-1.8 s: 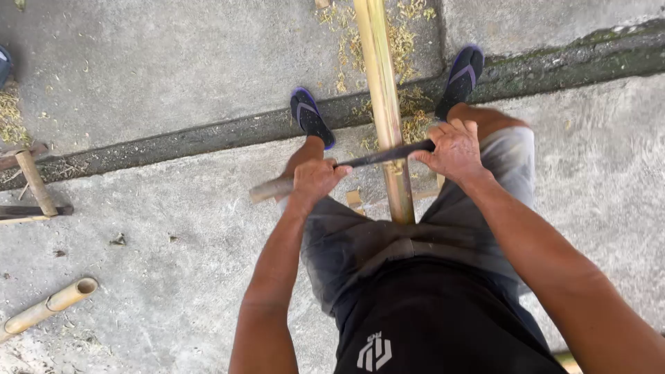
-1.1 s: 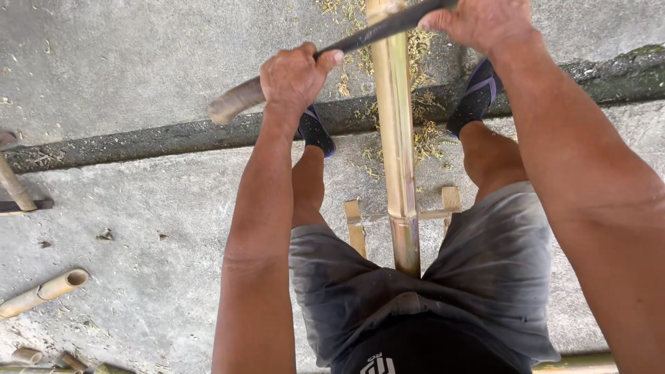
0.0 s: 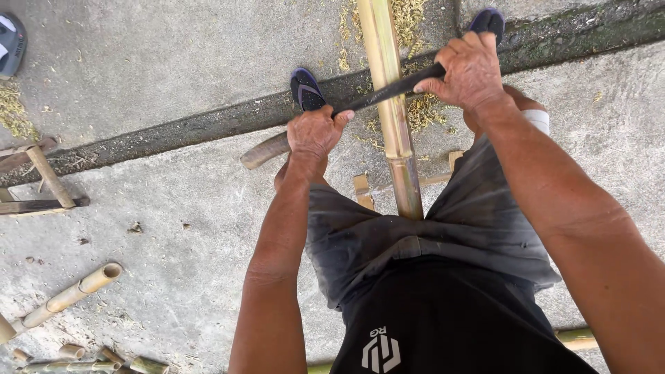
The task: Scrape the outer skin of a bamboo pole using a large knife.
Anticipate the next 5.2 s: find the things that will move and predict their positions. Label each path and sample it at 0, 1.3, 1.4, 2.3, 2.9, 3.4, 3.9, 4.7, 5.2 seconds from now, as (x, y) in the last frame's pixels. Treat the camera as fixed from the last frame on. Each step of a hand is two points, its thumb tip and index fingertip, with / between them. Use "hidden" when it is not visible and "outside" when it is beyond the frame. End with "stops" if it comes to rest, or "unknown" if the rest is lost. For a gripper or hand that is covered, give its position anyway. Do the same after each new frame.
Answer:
large knife with wooden handle: (348, 107) (325, 38) (329, 49) (353, 150) (354, 109) outside (348, 23) (359, 140) outside
left hand: (352, 113)/(330, 121) (335, 39)/(308, 54) (337, 51)/(311, 66) (359, 153)/(337, 161) (358, 113)/(336, 125) outside (353, 27)/(334, 45) (364, 143)/(347, 149) (346, 4)/(325, 24)

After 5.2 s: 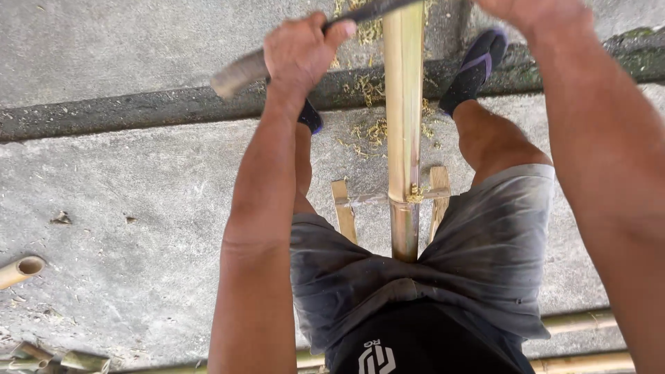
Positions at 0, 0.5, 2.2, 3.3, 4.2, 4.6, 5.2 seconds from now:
large knife with wooden handle: (343, 21) (351, 87) (341, 67) (351, 174) (349, 173) (344, 178) (349, 184)
left hand: (354, 34)/(323, 47) (355, 96)/(328, 102) (353, 75)/(325, 88) (357, 184)/(336, 182) (354, 189)/(333, 189) (355, 183)/(331, 186) (360, 196)/(338, 194)
right hand: (446, 6)/(464, 3) (439, 86)/(476, 58) (430, 48)/(453, 29) (426, 166)/(450, 143) (426, 167)/(446, 150) (427, 171)/(446, 156) (431, 176)/(444, 160)

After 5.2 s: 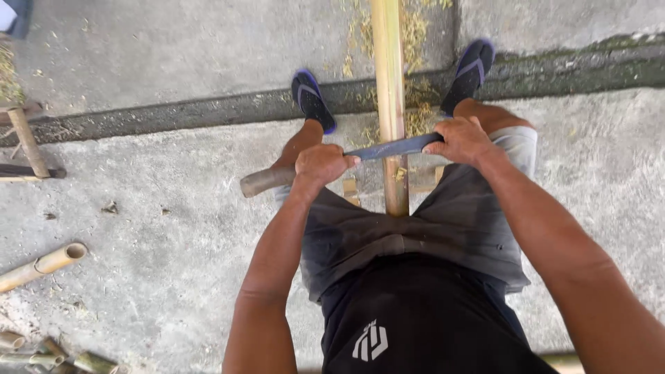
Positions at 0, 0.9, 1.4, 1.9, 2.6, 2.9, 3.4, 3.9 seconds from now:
large knife with wooden handle: (351, 157) (350, 173) (349, 40) (345, 11) (356, 110) (347, 20) (347, 48) (359, 127)
left hand: (359, 160)/(341, 164) (356, 171)/(339, 179) (349, 44)/(329, 67) (348, 12)/(330, 30) (354, 109)/(337, 119) (345, 26)/(327, 49) (350, 53)/(333, 65) (360, 134)/(339, 144)
right hand: (425, 154)/(438, 142) (422, 159)/(434, 145) (426, 21)/(442, 10) unknown

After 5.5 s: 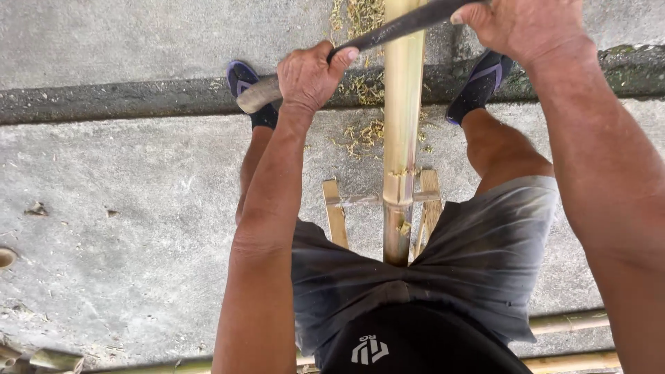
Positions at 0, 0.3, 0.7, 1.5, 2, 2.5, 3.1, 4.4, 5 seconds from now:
large knife with wooden handle: (355, 45) (362, 96) (362, 130) (371, 147) (373, 165) (373, 187) (366, 166) (372, 168) (363, 149)
left hand: (356, 55)/(330, 66) (360, 105)/(336, 112) (359, 138)/(333, 144) (369, 154)/(344, 161) (369, 171)/(348, 177) (374, 192)/(350, 195) (368, 174)/(342, 176) (370, 170)/(348, 175) (365, 158)/(338, 163)
right hand: (454, 28)/(479, 12) (450, 81)/(477, 63) (441, 120)/(477, 115) (450, 142)/(486, 128) (447, 158)/(475, 142) (451, 181)/(476, 169) (443, 165)/(465, 150) (449, 160)/(471, 143) (446, 149)/(466, 135)

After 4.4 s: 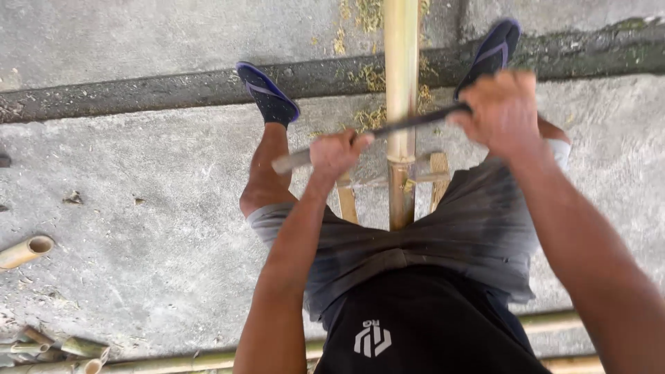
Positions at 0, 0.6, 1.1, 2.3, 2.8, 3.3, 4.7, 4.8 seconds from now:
large knife with wooden handle: (372, 133) (363, 114) (364, 144) (363, 131) (367, 116) (369, 116) (369, 134) (370, 108)
left hand: (370, 136)/(350, 145) (365, 122)/(340, 131) (370, 143)/(345, 150) (366, 141)/(342, 148) (366, 125)/(345, 133) (368, 128)/(347, 139) (372, 132)/(349, 136) (372, 123)/(348, 129)
right hand: (447, 119)/(469, 101) (444, 109)/(464, 95) (444, 136)/(463, 124) (441, 133)/(461, 123) (444, 114)/(465, 99) (446, 105)/(470, 93) (449, 132)/(470, 121) (449, 119)/(471, 108)

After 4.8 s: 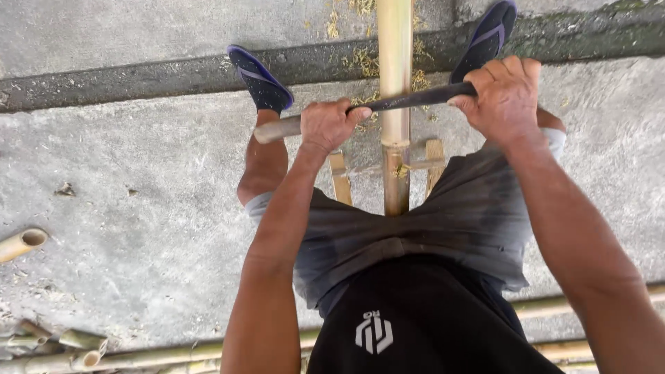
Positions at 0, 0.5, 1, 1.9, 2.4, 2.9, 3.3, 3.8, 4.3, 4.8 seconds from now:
large knife with wooden handle: (368, 107) (371, 149) (373, 148) (375, 144) (381, 142) (340, 81) (244, 223) (271, 200) (257, 205) (254, 201)
long scraped bamboo pole: (395, 112) (395, 112) (395, 112) (395, 112) (395, 112) (395, 112) (395, 112) (395, 112) outside outside
left hand: (370, 122)/(346, 129) (377, 148)/(352, 159) (372, 154)/(355, 158) (368, 145)/(365, 148) (381, 147)/(364, 150) (334, 131)/(326, 140) (271, 224)/(269, 227) (292, 205)/(289, 211) (275, 213)/(278, 221) (278, 219)/(281, 228)
right hand: (448, 118)/(469, 107) (455, 141)/(476, 130) (446, 144)/(463, 130) (430, 130)/(442, 123) (460, 151)/(474, 139) (525, 121)/(551, 98) (568, 169)/(568, 168) (404, 96)/(453, 48) outside outside

